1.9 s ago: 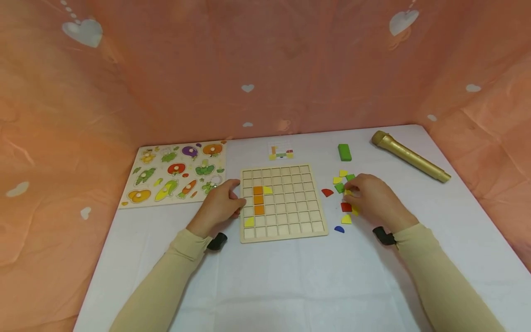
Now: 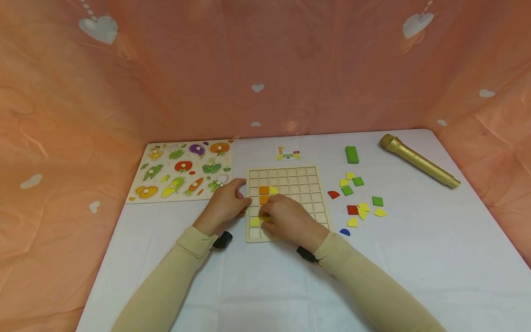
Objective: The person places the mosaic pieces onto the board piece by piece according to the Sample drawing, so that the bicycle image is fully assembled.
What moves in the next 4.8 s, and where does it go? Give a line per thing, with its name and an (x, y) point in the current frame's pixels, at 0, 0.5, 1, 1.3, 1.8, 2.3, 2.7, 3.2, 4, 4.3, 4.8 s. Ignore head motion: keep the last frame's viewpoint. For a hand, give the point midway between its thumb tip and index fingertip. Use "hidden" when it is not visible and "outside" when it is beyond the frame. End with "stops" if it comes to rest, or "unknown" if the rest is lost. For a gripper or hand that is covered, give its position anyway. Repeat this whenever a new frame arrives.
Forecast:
yellow quarter-circle mosaic piece: (363, 214) (363, 214) (363, 214) (363, 214) (363, 214) (363, 214) (363, 214) (362, 211) (301, 219) (267, 226) (255, 231)
right hand: (260, 222) (261, 222) (261, 223) (259, 223) (271, 219) (335, 213) (359, 215) (358, 214) (299, 220) (265, 228) (255, 233)

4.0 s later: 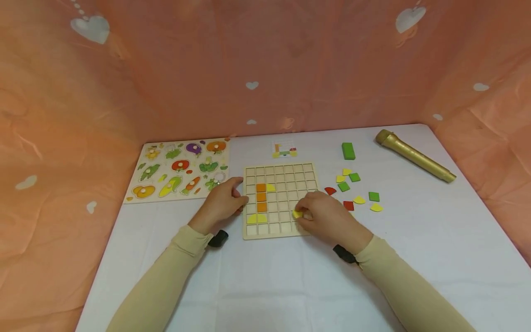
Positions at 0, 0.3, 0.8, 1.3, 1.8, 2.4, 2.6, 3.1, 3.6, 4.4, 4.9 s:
yellow quarter-circle mosaic piece: (297, 215) (264, 223) (252, 228) stops
right hand: (296, 216) (262, 225) (252, 231) (252, 231) (252, 231) (252, 230) (251, 231) (263, 222) (331, 208) (358, 201) (356, 202)

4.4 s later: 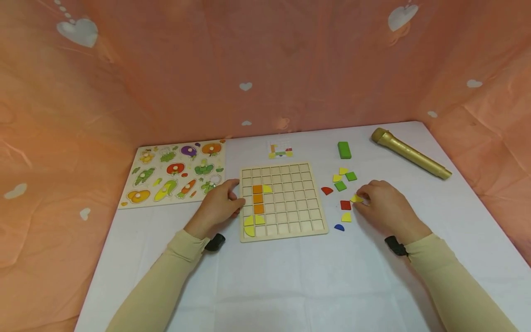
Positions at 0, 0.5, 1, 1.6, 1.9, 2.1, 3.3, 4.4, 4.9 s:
yellow quarter-circle mosaic piece: (356, 198) (355, 198) (349, 195) (277, 217) (261, 225) (260, 227) stops
right hand: (354, 201) (353, 201) (343, 199) (273, 220) (257, 229) (257, 230) (257, 231) (297, 212) (358, 198)

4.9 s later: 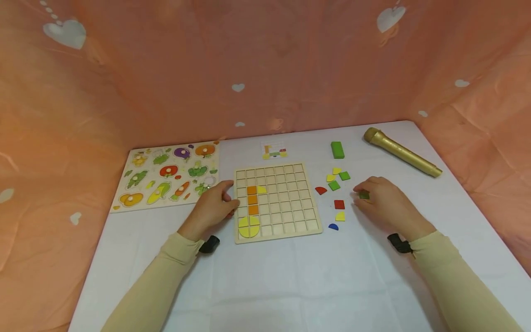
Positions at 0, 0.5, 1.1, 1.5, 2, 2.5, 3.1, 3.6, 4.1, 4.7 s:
green square mosaic piece: (364, 195) (364, 194) (363, 194) (334, 193) (278, 205) (267, 217) stops
right hand: (351, 198) (358, 196) (356, 197) (328, 198) (274, 210) (260, 222) (260, 222) (260, 222) (260, 222) (302, 190)

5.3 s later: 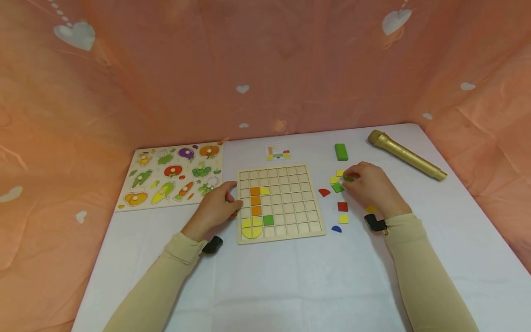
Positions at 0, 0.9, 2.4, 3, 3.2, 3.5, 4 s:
green square mosaic piece: (348, 177) (347, 181) (280, 219) stops
right hand: (340, 180) (343, 182) (276, 221) stops

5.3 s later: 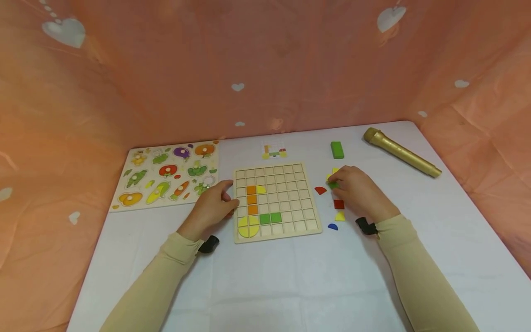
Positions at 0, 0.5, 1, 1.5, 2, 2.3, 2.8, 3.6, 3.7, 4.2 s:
green square mosaic piece: (333, 184) (334, 186) (335, 187) (327, 189) (291, 211) (287, 215) stops
right hand: (329, 188) (328, 190) (333, 188) (325, 192) (290, 212) (285, 217) (284, 218) (292, 208) (297, 203) (317, 190)

